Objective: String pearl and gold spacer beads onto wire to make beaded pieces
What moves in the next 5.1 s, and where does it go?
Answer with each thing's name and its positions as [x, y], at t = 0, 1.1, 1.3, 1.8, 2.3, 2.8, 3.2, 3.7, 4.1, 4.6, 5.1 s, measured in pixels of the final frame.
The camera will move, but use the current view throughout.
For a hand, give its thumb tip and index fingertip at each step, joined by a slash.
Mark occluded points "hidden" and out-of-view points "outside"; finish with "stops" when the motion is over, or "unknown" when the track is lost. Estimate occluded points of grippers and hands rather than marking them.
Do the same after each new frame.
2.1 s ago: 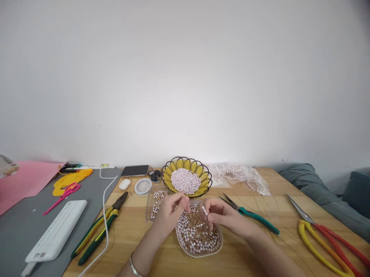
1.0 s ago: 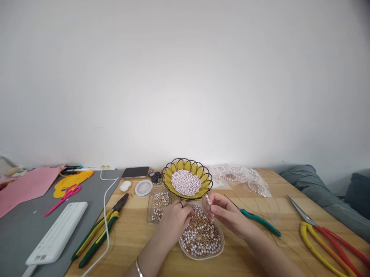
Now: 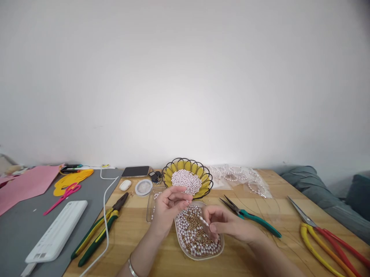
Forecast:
thin wire strung with pearl and gold beads: [204, 221] [207, 222] [209, 215] [200, 214] [209, 192] [209, 192] [208, 194] [206, 197] [204, 213] [203, 220] [203, 220]
left hand: [189, 202]/[185, 191] [193, 210]/[192, 196] [195, 209]/[195, 198] [195, 212]/[194, 191] [192, 200]/[194, 212] [195, 224]/[199, 223] [196, 223]/[200, 226] [202, 220]/[205, 222] [191, 200]/[193, 201] stops
right hand: [208, 229]/[209, 227] [211, 228]/[214, 227] [212, 220]/[217, 221] [203, 219]/[206, 221] [210, 199]/[210, 203] [209, 199]/[210, 204] [209, 200]/[209, 205] [208, 205]/[209, 209] [209, 223]/[209, 222] [209, 231]/[208, 227] [208, 230]/[208, 227]

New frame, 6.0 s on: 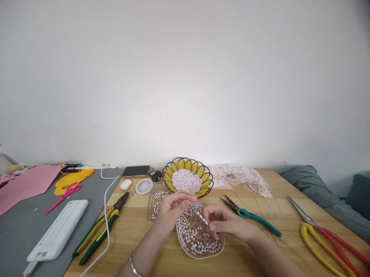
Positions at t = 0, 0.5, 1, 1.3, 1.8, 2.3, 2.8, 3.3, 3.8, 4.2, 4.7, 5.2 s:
thin wire strung with pearl and gold beads: [203, 219] [204, 219] [205, 216] [205, 217] [205, 219] [205, 219] [205, 217] [202, 215] [205, 208] [206, 200] stops
left hand: [191, 200]/[195, 202] [191, 201]/[195, 202] [190, 200]/[195, 203] [189, 199]/[195, 203] [190, 199]/[196, 204] [190, 199]/[196, 204] [191, 201]/[197, 206] [192, 204]/[193, 217] [186, 196]/[190, 210] [189, 214]/[199, 214] [187, 216]/[196, 215] [195, 205]/[192, 200]
right hand: [208, 229]/[208, 226] [209, 228]/[209, 225] [209, 225]/[210, 223] [211, 226]/[210, 224] [210, 227]/[211, 225] [211, 228]/[211, 226] [210, 226]/[211, 224] [207, 222]/[210, 223] [206, 215]/[207, 217] [208, 209]/[208, 212] stops

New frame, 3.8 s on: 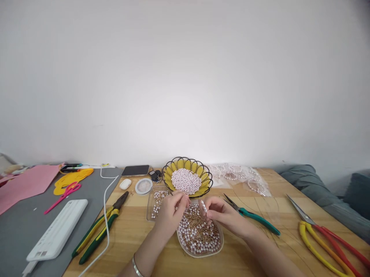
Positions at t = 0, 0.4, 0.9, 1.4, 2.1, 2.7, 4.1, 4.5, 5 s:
thin wire strung with pearl and gold beads: [204, 207] [205, 199] [205, 200] [205, 202] [201, 214] [201, 214] [206, 197] [206, 193] [205, 193]
left hand: [186, 195]/[190, 209] [188, 213]/[199, 213] [187, 215]/[195, 214] [195, 204]/[192, 199] [189, 198]/[189, 196] [188, 197]/[190, 199] [191, 201]/[193, 210] [197, 230]/[200, 224] [197, 230]/[201, 227]
right hand: [205, 214]/[207, 216] [207, 208]/[208, 211] [207, 208]/[207, 211] [208, 210]/[209, 213] [206, 223]/[208, 221] [205, 221]/[208, 221] [207, 206]/[207, 210] [208, 203]/[208, 207] [208, 202]/[208, 207]

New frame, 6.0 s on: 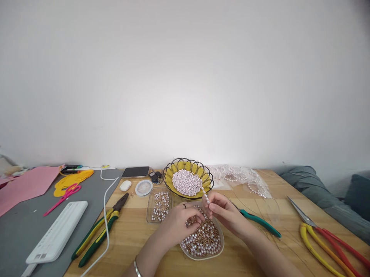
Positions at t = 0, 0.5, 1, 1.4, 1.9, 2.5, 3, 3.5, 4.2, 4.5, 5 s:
thin wire strung with pearl and gold beads: [206, 196] [204, 218] [203, 220] [203, 220] [201, 213] [198, 208] [205, 190] [193, 205] [194, 201] [195, 205] [194, 212]
left hand: [198, 225]/[205, 224] [190, 205]/[187, 196] [191, 207]/[188, 196] [193, 209]/[190, 198] [192, 209]/[190, 199] [195, 205]/[193, 200] [191, 198]/[192, 205] [190, 195]/[187, 199] [187, 194]/[186, 199] [197, 203]/[194, 208] [193, 199]/[193, 202]
right hand: [208, 204]/[209, 209] [210, 227]/[210, 225] [209, 229]/[210, 227] [209, 229]/[210, 227] [208, 219]/[212, 222] [203, 217]/[205, 219] [206, 200]/[207, 205] [198, 211]/[202, 215] [204, 200]/[204, 206] [198, 211]/[198, 215] [195, 217]/[198, 222]

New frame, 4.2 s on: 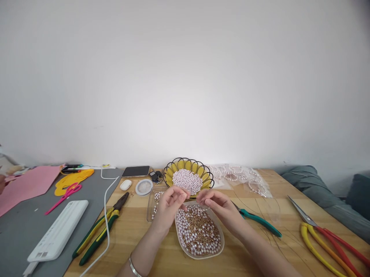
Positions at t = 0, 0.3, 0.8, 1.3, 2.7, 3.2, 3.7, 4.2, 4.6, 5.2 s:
thin wire strung with pearl and gold beads: [194, 200] [195, 204] [194, 211] [210, 209] [213, 229] [213, 231] [215, 234] [215, 231] [216, 234] [214, 226]
left hand: [187, 193]/[186, 198] [197, 202]/[194, 207] [193, 198]/[193, 202] [193, 218]/[202, 217] [196, 204]/[192, 204] [197, 206]/[196, 206] [200, 212]/[198, 211] stops
right hand: [204, 199]/[204, 205] [198, 210]/[198, 214] [195, 216]/[198, 221] [207, 197]/[210, 205] [210, 228]/[213, 227] [210, 235]/[214, 234] [212, 240]/[216, 238] [213, 236]/[217, 234] [215, 242]/[219, 239] [210, 229]/[217, 230]

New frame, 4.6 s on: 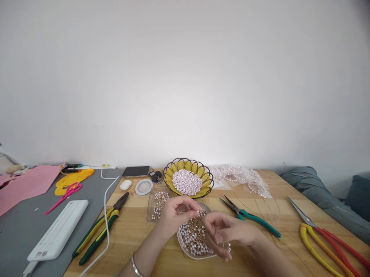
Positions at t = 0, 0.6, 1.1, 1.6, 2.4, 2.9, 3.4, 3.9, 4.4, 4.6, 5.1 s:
thin wire strung with pearl and gold beads: [216, 235] [214, 227] [214, 229] [205, 223] [207, 198] [205, 198] [206, 197] [208, 224] [205, 227] stops
left hand: [202, 213]/[198, 212] [199, 212]/[199, 213] [200, 212]/[201, 212] [200, 217]/[197, 202] [200, 230]/[205, 224] [201, 226]/[202, 227] [201, 223]/[201, 223] [193, 199]/[193, 205] [196, 202]/[197, 209] stops
right hand: [215, 243]/[219, 240] [209, 230]/[217, 231] [210, 232]/[215, 232] [204, 228]/[206, 228] [206, 196]/[205, 202] [205, 197]/[205, 204] [206, 196]/[206, 203] [208, 229]/[210, 231] [205, 232]/[208, 233] stops

